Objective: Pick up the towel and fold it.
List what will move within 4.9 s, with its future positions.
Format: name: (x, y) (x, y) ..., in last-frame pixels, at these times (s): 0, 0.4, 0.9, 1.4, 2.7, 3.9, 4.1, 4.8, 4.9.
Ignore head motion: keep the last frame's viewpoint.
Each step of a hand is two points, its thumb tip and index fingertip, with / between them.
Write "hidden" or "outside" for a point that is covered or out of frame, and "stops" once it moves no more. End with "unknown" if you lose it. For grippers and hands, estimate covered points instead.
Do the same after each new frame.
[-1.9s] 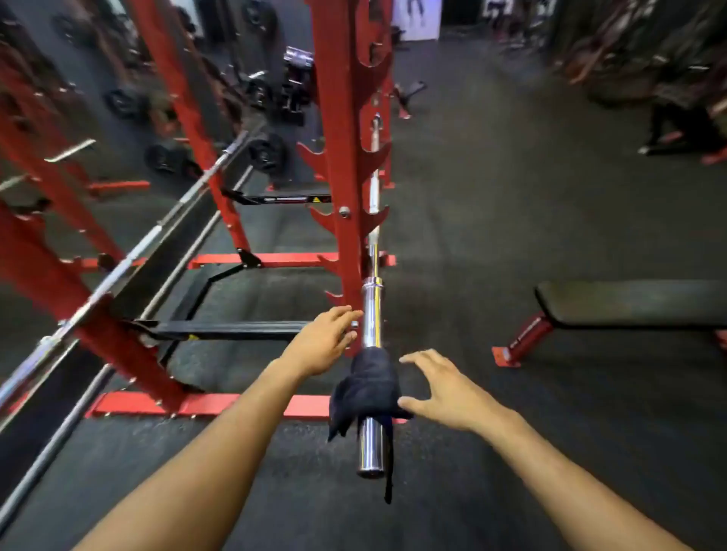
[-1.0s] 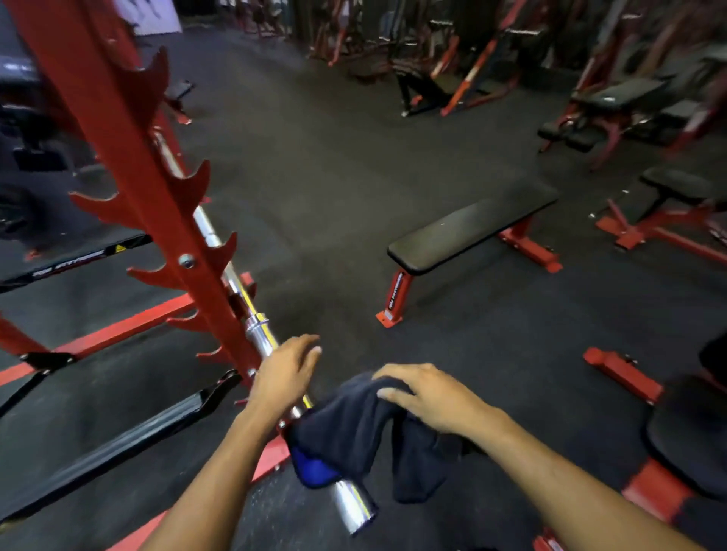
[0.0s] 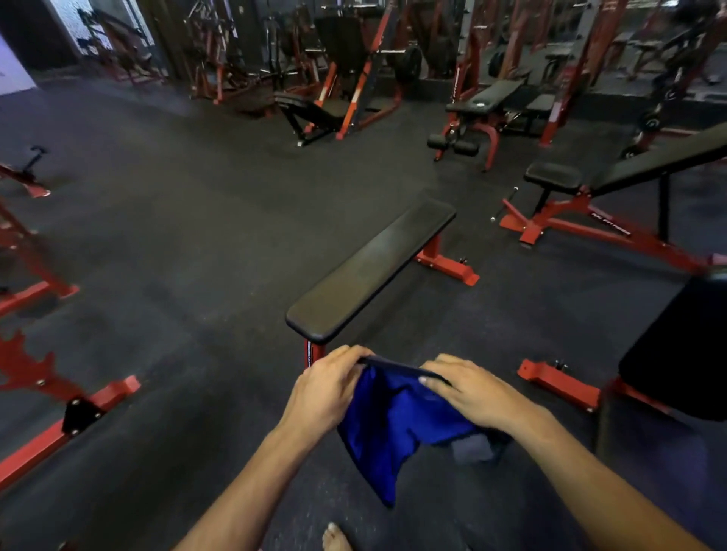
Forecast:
blue and grey towel: (400, 418) (385, 278) (409, 223) (412, 189) (441, 147) (426, 122) (427, 120) (423, 120) (425, 138)
left hand: (356, 357)/(368, 350) (355, 250)/(359, 253) (395, 206)/(402, 206) (404, 191)/(407, 186) (427, 157)/(432, 154) (422, 117)/(421, 117) (419, 111)/(424, 108) (413, 116)/(417, 119) (417, 133)/(419, 138)
right hand: (419, 372)/(421, 378) (414, 256)/(422, 268) (430, 196)/(419, 197) (443, 169)/(433, 169) (455, 135)/(448, 139) (435, 104)/(440, 100) (440, 105)/(444, 99) (440, 96)/(438, 107) (438, 108)/(438, 120)

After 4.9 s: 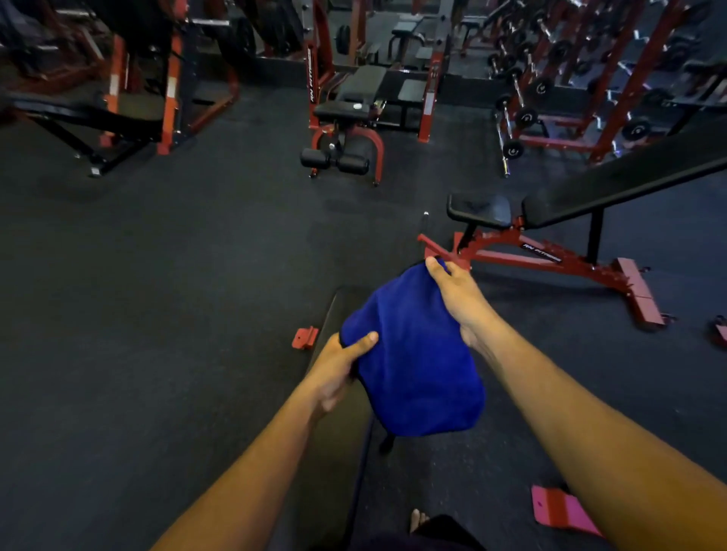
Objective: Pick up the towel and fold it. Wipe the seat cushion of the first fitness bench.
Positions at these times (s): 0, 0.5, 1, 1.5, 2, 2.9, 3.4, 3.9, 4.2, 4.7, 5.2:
blue and grey towel: (413, 352) (376, 325) (388, 319) (423, 318) (406, 312) (388, 341) (394, 314) (395, 311) (393, 327) (394, 291) (348, 279)
left hand: (386, 337)/(384, 331) (340, 336)/(348, 309) (343, 305)/(361, 297) (375, 320)/(374, 304) (376, 318)/(376, 305) (371, 314)/(374, 300) (371, 315)/(374, 300) (371, 315)/(374, 301) (371, 316)/(374, 301) (361, 318)/(366, 303) (360, 317)/(366, 304)
right hand: (421, 258)/(415, 272) (408, 318)/(397, 300) (425, 289)/(404, 299) (419, 310)/(426, 305) (404, 301)/(407, 299) (385, 334)/(386, 328) (390, 309)/(396, 306) (391, 305)/(396, 302) (388, 322)/(394, 319) (387, 290)/(388, 285) (343, 280)/(345, 283)

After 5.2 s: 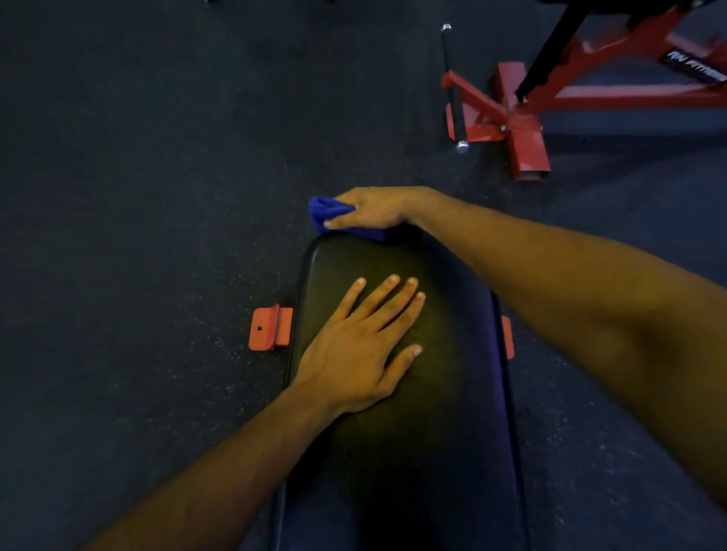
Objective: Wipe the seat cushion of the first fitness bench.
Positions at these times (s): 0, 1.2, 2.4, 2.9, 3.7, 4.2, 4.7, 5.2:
blue and grey towel: (343, 217) (413, 216) (284, 282) (267, 390) (281, 293) (229, 300) (430, 263) (328, 256)
left hand: (415, 346)/(418, 294) (418, 342)/(420, 292) (393, 491)/(367, 419) (392, 493)/(372, 421) (389, 494)/(368, 423) (396, 502)/(378, 424) (398, 494)/(381, 411) (393, 490)/(386, 408)
right hand: (330, 225)/(337, 230) (396, 225)/(394, 227) (287, 295)/(292, 281) (268, 385)/(282, 359) (278, 305)/(291, 297) (207, 270)/(229, 238) (420, 321)/(413, 270) (336, 299)/(300, 264)

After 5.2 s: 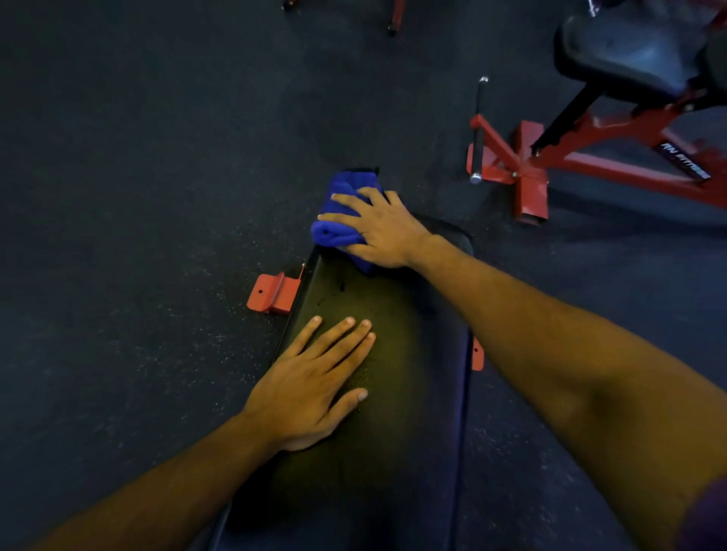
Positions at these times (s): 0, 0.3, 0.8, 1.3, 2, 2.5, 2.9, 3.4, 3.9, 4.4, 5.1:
blue and grey towel: (350, 214) (447, 241) (413, 230) (394, 216) (440, 314) (350, 272) (419, 287) (427, 307) (448, 339) (443, 342) (432, 347)
left hand: (364, 388)/(370, 333) (364, 389)/(368, 333) (365, 387)/(371, 332) (363, 392)/(372, 334) (342, 429)/(355, 380) (345, 432)/(358, 381) (344, 431)/(356, 382) (339, 434)/(353, 390) (339, 436)/(352, 392) (323, 445)/(328, 391) (321, 440)/(328, 387)
right hand: (348, 249)/(326, 216) (451, 273)/(424, 238) (428, 267)/(396, 232) (406, 248)/(383, 221) (432, 354)/(410, 308) (346, 315)/(325, 272) (393, 317)/(374, 274) (430, 351)/(398, 304) (438, 376)/(432, 329) (398, 364)/(416, 319) (385, 372)/(405, 325)

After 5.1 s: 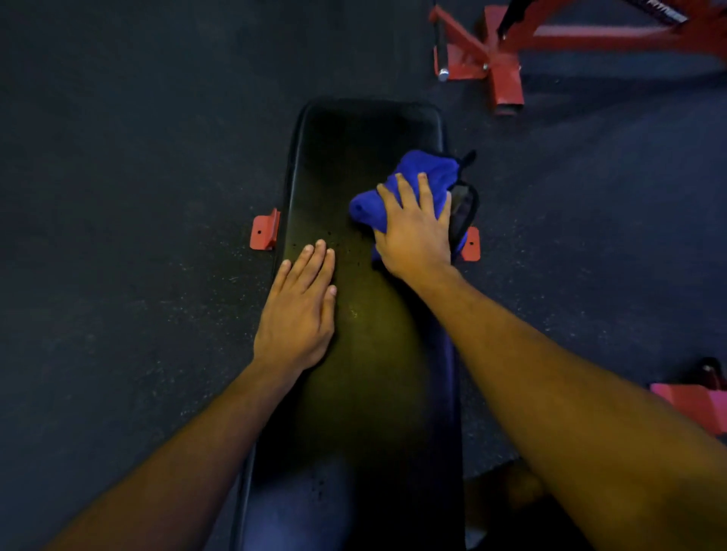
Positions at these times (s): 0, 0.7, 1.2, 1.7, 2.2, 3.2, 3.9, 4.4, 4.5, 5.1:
blue and grey towel: (412, 199) (426, 246) (385, 288) (308, 238) (329, 197) (325, 293) (469, 296) (460, 302) (464, 370) (462, 262)
left hand: (330, 283)/(327, 247) (330, 289)/(326, 253) (304, 438)/(290, 383) (295, 437)/(290, 379) (294, 427)/(289, 377) (306, 438)/(299, 384) (412, 303)/(406, 259) stops
right hand: (376, 229)/(385, 187) (394, 277)/(396, 231) (366, 320)/(354, 272) (292, 283)/(274, 243) (313, 235)/(298, 199) (337, 325)/(318, 290) (456, 290)/(463, 277) (448, 309)/(456, 282) (449, 363)/(459, 333) (454, 260)/(461, 242)

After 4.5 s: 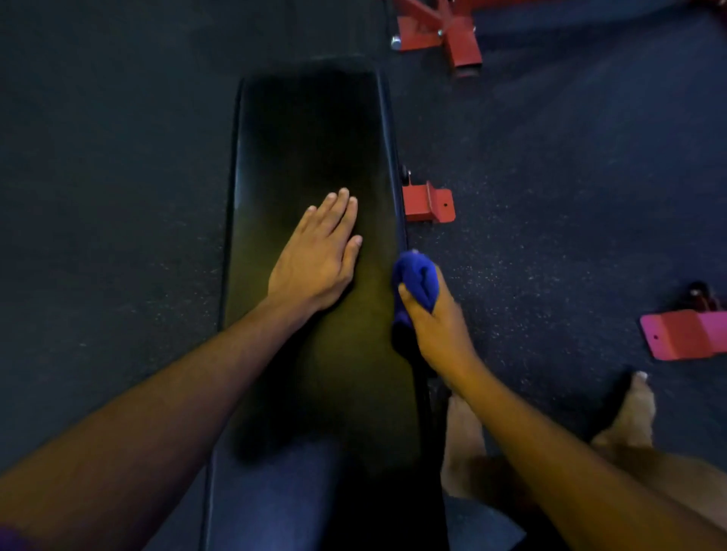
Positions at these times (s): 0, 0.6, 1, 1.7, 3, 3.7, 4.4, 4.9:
blue and grey towel: (415, 293) (406, 193) (438, 305) (295, 132) (223, 172) (206, 342) (210, 258) (207, 208)
left hand: (356, 239)/(349, 199) (355, 238)/(350, 199) (351, 234)/(339, 195) (311, 276)/(280, 245) (269, 301)/(276, 358) (274, 305)/(273, 361) stops
right hand: (400, 288)/(406, 257) (396, 192)/(403, 175) (421, 301)/(417, 271) (313, 162)/(257, 124) (234, 185)/(206, 190) (205, 345)/(205, 357) (216, 257)/(207, 276) (221, 217)/(207, 229)

